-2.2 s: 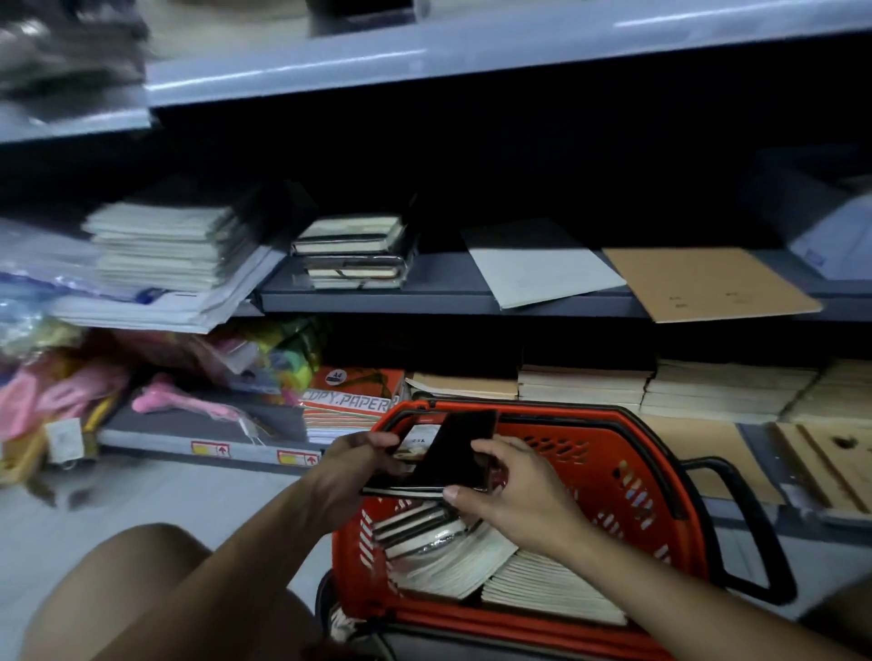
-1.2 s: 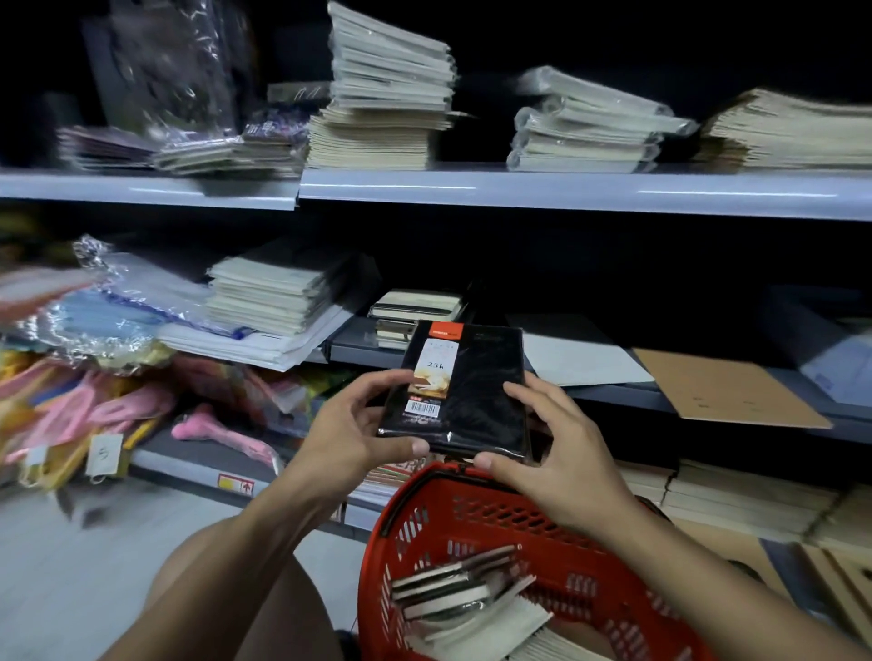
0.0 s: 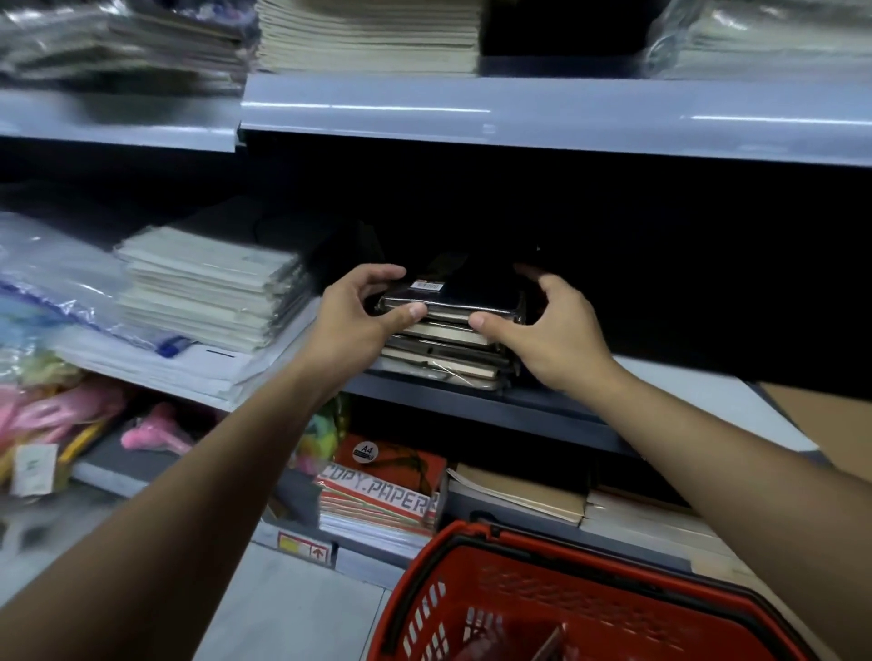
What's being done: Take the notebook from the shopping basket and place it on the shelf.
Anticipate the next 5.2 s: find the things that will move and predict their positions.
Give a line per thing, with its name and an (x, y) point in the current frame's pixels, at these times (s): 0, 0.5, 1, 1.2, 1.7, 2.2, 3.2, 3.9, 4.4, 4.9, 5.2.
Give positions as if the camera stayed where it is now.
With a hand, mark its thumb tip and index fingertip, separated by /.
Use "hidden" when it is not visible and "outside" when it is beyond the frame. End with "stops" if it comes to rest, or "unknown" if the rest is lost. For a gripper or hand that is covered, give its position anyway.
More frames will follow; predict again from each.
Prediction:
black wrapped notebook with label: (456, 289) (454, 297) (451, 307) stops
left hand: (421, 306)/(406, 272) (425, 325)/(399, 280) (412, 364)/(391, 312) (439, 398)/(418, 335) (509, 478)/(487, 399) (533, 557)/(511, 486) (498, 657)/(474, 650) (467, 627)/(458, 631) (492, 656)/(494, 658) (452, 615)/(454, 628) (432, 627)/(440, 597)
right hand: (473, 315)/(517, 270) (474, 336)/(511, 286) (510, 388)/(553, 309) (537, 411)/(575, 331) (618, 487)/(642, 400) (598, 558)/(610, 484) outside/(505, 656) outside outside/(583, 647) outside/(618, 618) outside/(626, 598)

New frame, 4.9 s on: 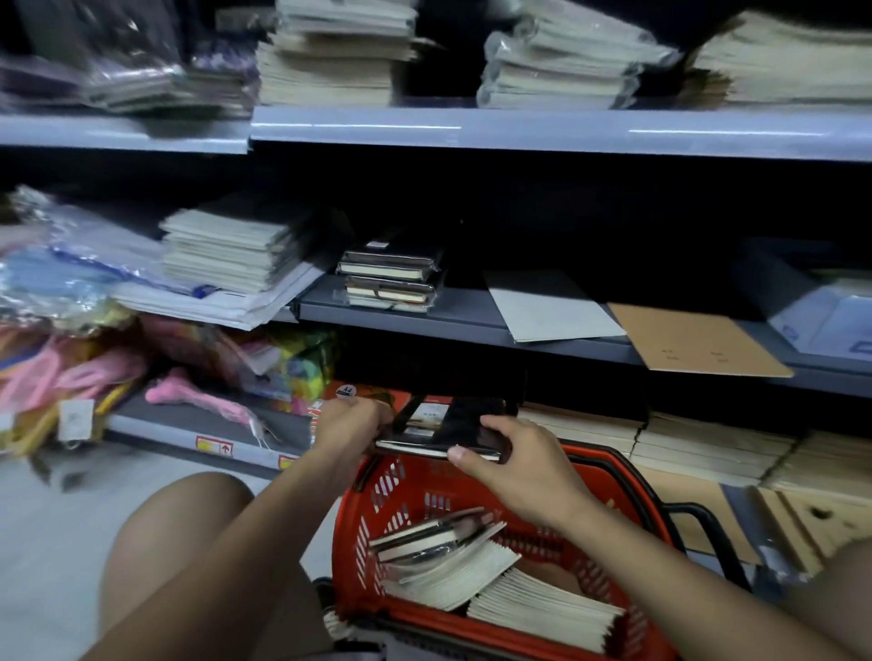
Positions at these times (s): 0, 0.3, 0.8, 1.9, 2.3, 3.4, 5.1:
black wrapped notebook with label: (444, 427) (430, 399) (423, 302) (384, 230) (384, 235) (389, 241) (389, 241)
left hand: (386, 419)/(387, 423) (368, 405)/(373, 390) (357, 328)/(354, 303) (363, 253)/(353, 225) (361, 253)/(357, 233) (380, 293)/(365, 245) (436, 508)/(432, 514)
right hand: (447, 447)/(481, 414) (433, 428)/(470, 382) (429, 359)/(473, 296) (390, 240)/(424, 228) (391, 248)/(428, 229) (449, 304)/(468, 261) (448, 494)/(458, 485)

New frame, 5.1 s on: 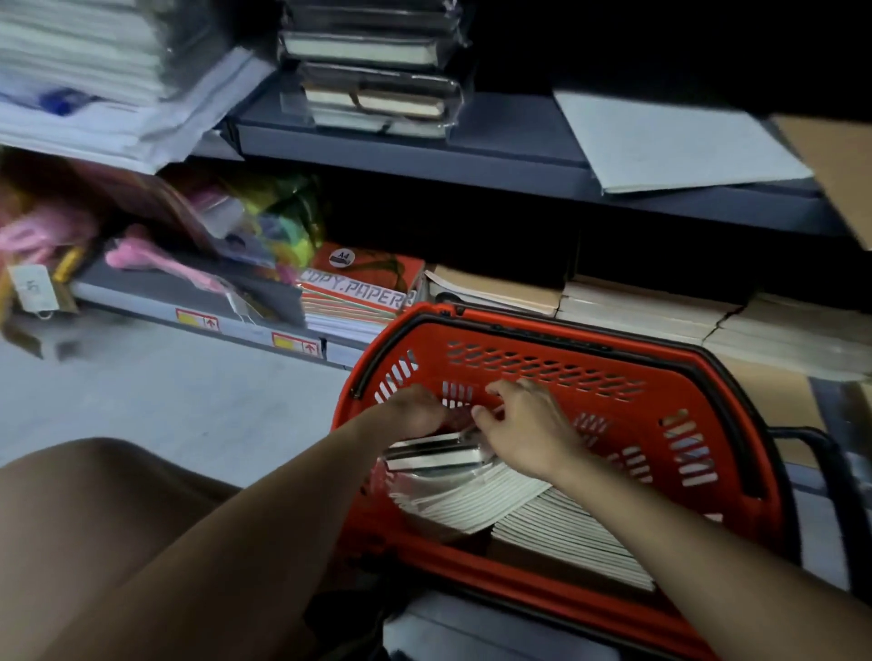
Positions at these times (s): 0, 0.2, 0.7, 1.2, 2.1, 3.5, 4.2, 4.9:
black wrapped notebook with label: (433, 440) (428, 445) (440, 438) (466, 418) (482, 355) outside outside outside
left hand: (457, 413)/(451, 418) (446, 422)/(437, 428) unknown
right hand: (473, 406)/(486, 389) (446, 425)/(467, 408) (450, 437)/(475, 424) (472, 421)/(506, 399) (497, 402)/(552, 318) outside outside outside

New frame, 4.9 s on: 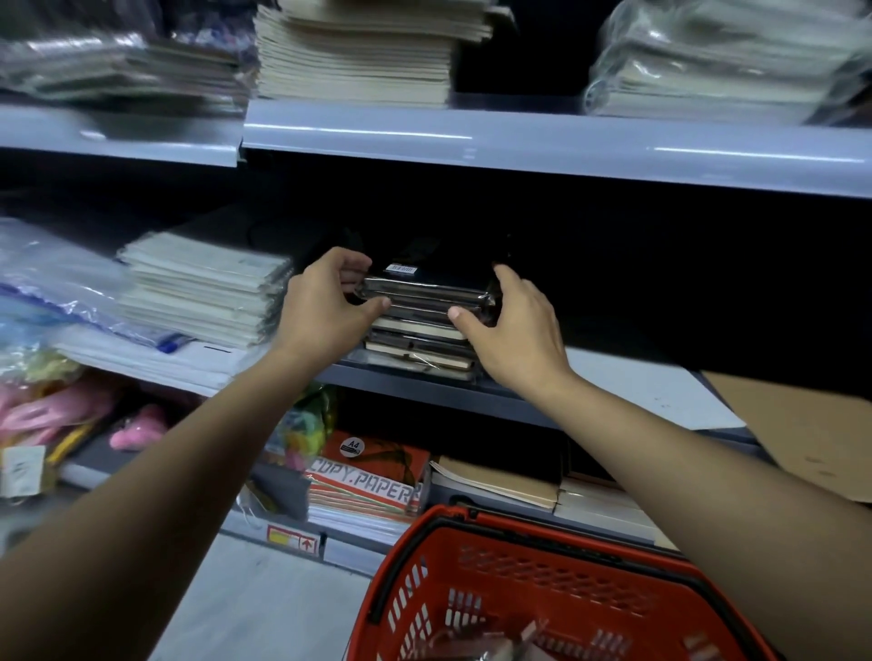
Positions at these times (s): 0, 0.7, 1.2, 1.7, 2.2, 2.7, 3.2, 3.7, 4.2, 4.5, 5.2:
gray wrapped notebook with cream band: (463, 650) (463, 650) (463, 650) (463, 650) outside outside outside (473, 654) (494, 617) (500, 596) (571, 502)
left hand: (390, 298)/(366, 261) (396, 381)/(391, 335) (457, 466)/(451, 416) (488, 565)/(488, 543) (455, 615)/(455, 631) (471, 630)/(464, 642) (477, 642)/(464, 641) (475, 646)/(458, 634) (469, 621)/(455, 595) (473, 612)/(451, 565) (526, 624)/(473, 470)
right hand: (455, 305)/(499, 262) (510, 386)/(543, 334) (541, 459)/(563, 407) (538, 559)/(550, 518) (491, 624)/(495, 603) outside/(479, 658) outside (497, 654)/outside (531, 632)/outside (537, 621)/(602, 659) (630, 602)/(648, 508)

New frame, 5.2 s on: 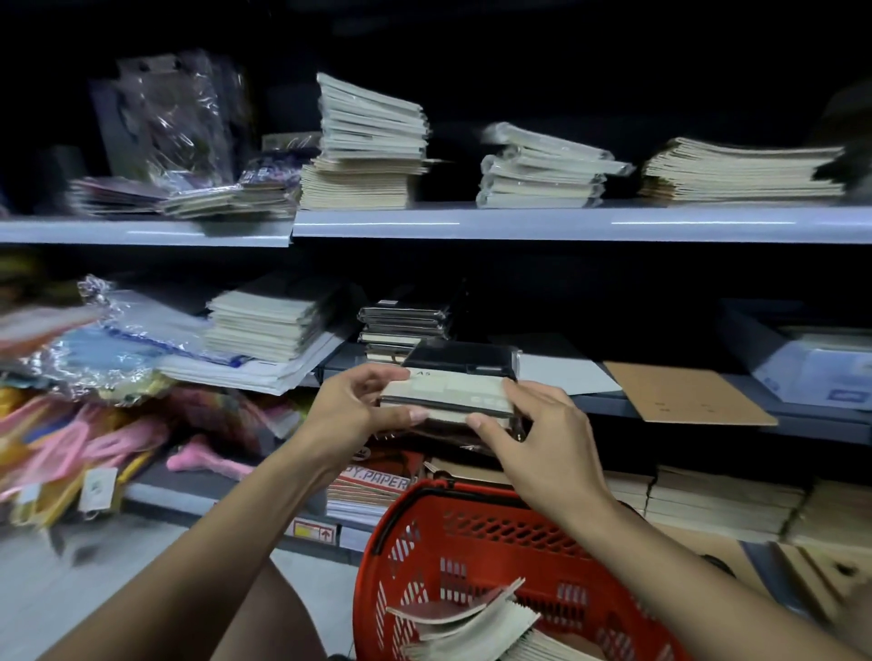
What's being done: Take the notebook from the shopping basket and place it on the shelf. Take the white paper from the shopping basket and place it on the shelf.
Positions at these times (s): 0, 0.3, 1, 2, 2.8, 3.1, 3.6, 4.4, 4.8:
gray wrapped notebook with cream band: (454, 382) (446, 341) (400, 293) stops
thin white paper booklet: (559, 365) (559, 365) (559, 365) (559, 365) (559, 365) (559, 365) (559, 365) (549, 365) (540, 364)
left hand: (425, 416)/(412, 375) (415, 380)/(403, 343) (382, 311)/(370, 289) (380, 300)/(359, 289) (365, 345)/(355, 319) (389, 358)/(381, 329) (443, 397)/(438, 371) (485, 511)/(489, 510) (465, 588)/(452, 598)
right hand: (476, 416)/(496, 389) (467, 382)/(498, 343) (417, 311)/(438, 290) (408, 304)/(430, 302) (448, 346)/(472, 318) (469, 366)/(492, 339) (530, 418)/(543, 393) (550, 432)/(561, 390) (525, 419)/(537, 378)

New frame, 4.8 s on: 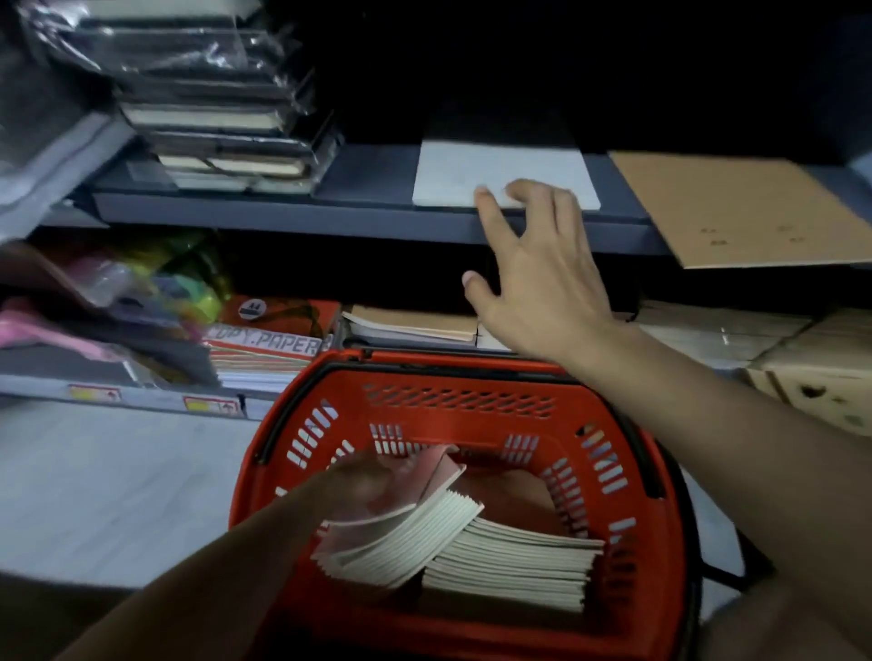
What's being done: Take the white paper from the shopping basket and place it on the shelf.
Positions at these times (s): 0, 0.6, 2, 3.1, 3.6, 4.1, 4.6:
white paper booklets with printed cover: (395, 495) (389, 494) (393, 490) (444, 479) (492, 438) (538, 243) (545, 132)
left hand: (396, 469)/(384, 471) (355, 486)/(347, 483) (357, 487)/(347, 503) (397, 500)/(399, 482) (385, 435)/(409, 416) (401, 262)/(436, 251) (443, 155)/(471, 150)
right hand: (471, 270)/(496, 190) (425, 451)/(447, 479) (464, 474)/(463, 475) (522, 479)/(509, 474) (608, 444)/(605, 408) (633, 328)/(636, 259) (616, 239)/(592, 206)

